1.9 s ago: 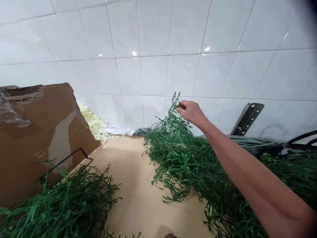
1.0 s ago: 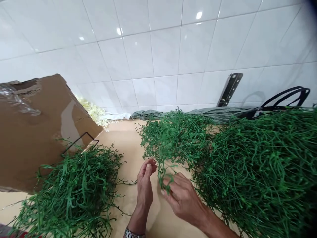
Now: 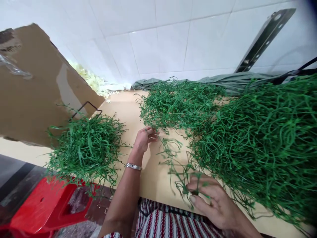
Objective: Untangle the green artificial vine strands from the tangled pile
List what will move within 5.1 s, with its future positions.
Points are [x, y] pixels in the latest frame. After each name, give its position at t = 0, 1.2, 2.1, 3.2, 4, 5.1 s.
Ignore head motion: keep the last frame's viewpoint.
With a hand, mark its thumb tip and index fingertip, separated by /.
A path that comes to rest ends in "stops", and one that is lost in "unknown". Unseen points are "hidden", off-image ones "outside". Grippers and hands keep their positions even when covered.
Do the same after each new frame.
small bunch of green artificial vine strands: [179, 173] [152, 177] [152, 177] [179, 175] [185, 179] [178, 179]
left hand: [154, 131]/[155, 131] [143, 158]/[144, 152] [138, 155]/[135, 146] [170, 171]/[179, 172] [180, 169]/[186, 163] [170, 166]/[172, 170]

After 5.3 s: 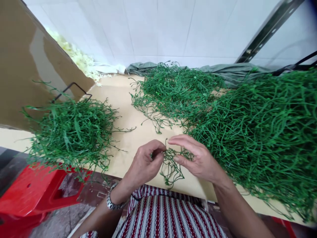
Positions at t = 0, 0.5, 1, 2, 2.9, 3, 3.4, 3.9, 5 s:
small bunch of green artificial vine strands: [171, 164] [173, 167] [172, 173] [164, 164] [159, 155] [171, 148] [164, 154] [161, 150] [159, 142]
left hand: [163, 153]/[166, 156] [165, 156]/[168, 159] [166, 166]/[165, 178] [165, 146]/[164, 148] [154, 139]/[156, 141] [157, 137]/[157, 138] [159, 136]/[158, 139] [155, 133]/[154, 135] [139, 124]/[137, 127]
right hand: [173, 159]/[166, 145] [169, 158]/[166, 156] [171, 170]/[178, 174] [160, 157]/[167, 158] [178, 172]/[191, 186] [180, 160]/[189, 171] [168, 152]/[168, 154] [151, 152]/[155, 137] [167, 164]/[169, 170]

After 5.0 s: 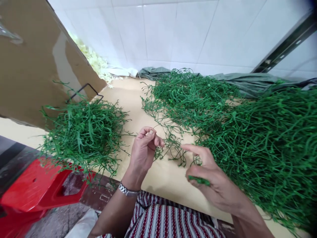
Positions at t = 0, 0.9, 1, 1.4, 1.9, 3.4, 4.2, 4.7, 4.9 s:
small bunch of green artificial vine strands: [176, 152] [183, 158] [183, 158] [183, 157] [184, 156] [176, 167] [176, 179] [180, 199] [178, 198]
left hand: [156, 131]/[153, 134] [173, 152]/[175, 155] [178, 158]/[178, 157] [177, 157]/[182, 156] [176, 154]/[181, 155] [169, 175]/[162, 178] [164, 181]/[160, 188] [164, 197]/[158, 202] [160, 196]/[156, 201]
right hand: [186, 177]/[187, 184] [183, 154]/[183, 156] [183, 154]/[183, 156] [184, 155]/[182, 155] [183, 155]/[183, 157] [172, 177]/[171, 178] [188, 182]/[182, 189] [190, 200]/[194, 203] [195, 195]/[192, 200]

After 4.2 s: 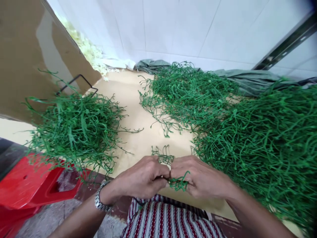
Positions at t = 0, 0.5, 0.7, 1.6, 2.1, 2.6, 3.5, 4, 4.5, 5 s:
small bunch of green artificial vine strands: [174, 177] [178, 197] [176, 197] [169, 169] [168, 166] [167, 162] [168, 163] [171, 164] [168, 165] [165, 174]
left hand: [163, 179]/[159, 187] [162, 196]/[156, 202] [158, 194]/[154, 201] [160, 176]/[151, 186] [162, 166]/[164, 174] [162, 161]/[163, 163] [161, 165]/[165, 170] [163, 163]/[166, 165] [163, 162]/[167, 168] [164, 178]/[156, 181]
right hand: [186, 180]/[181, 187] [188, 198]/[193, 202] [193, 194]/[190, 198] [177, 181]/[185, 187] [169, 169]/[171, 174] [164, 164]/[164, 160] [171, 168]/[169, 165] [171, 163]/[172, 163] [172, 166]/[169, 164] [179, 177]/[172, 186]

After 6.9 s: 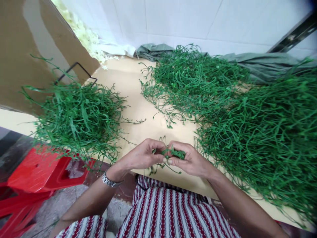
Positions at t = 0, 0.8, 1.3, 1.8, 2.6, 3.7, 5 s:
small bunch of green artificial vine strands: [168, 157] [172, 164] [164, 154] [168, 155] [169, 156] [165, 163] [171, 157]
left hand: [167, 161]/[165, 162] [161, 166]/[157, 169] [167, 147]/[165, 146] [168, 144]/[168, 144] [168, 145]/[168, 148] [165, 158]/[159, 161] [168, 143]/[166, 145]
right hand: [167, 160]/[170, 160] [178, 169]/[180, 172] [171, 144]/[169, 146] [169, 150]/[169, 150] [165, 152]/[170, 155] [180, 160]/[182, 167] [170, 149]/[170, 152]

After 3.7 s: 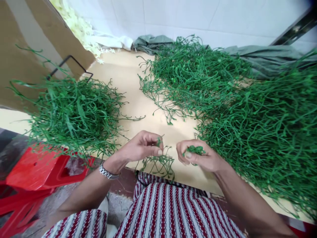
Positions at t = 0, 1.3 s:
small bunch of green artificial vine strands: [166, 161] [172, 154]
left hand: [167, 155]/[160, 159] [169, 140]/[167, 143]
right hand: [182, 157]/[183, 164] [171, 146]/[170, 149]

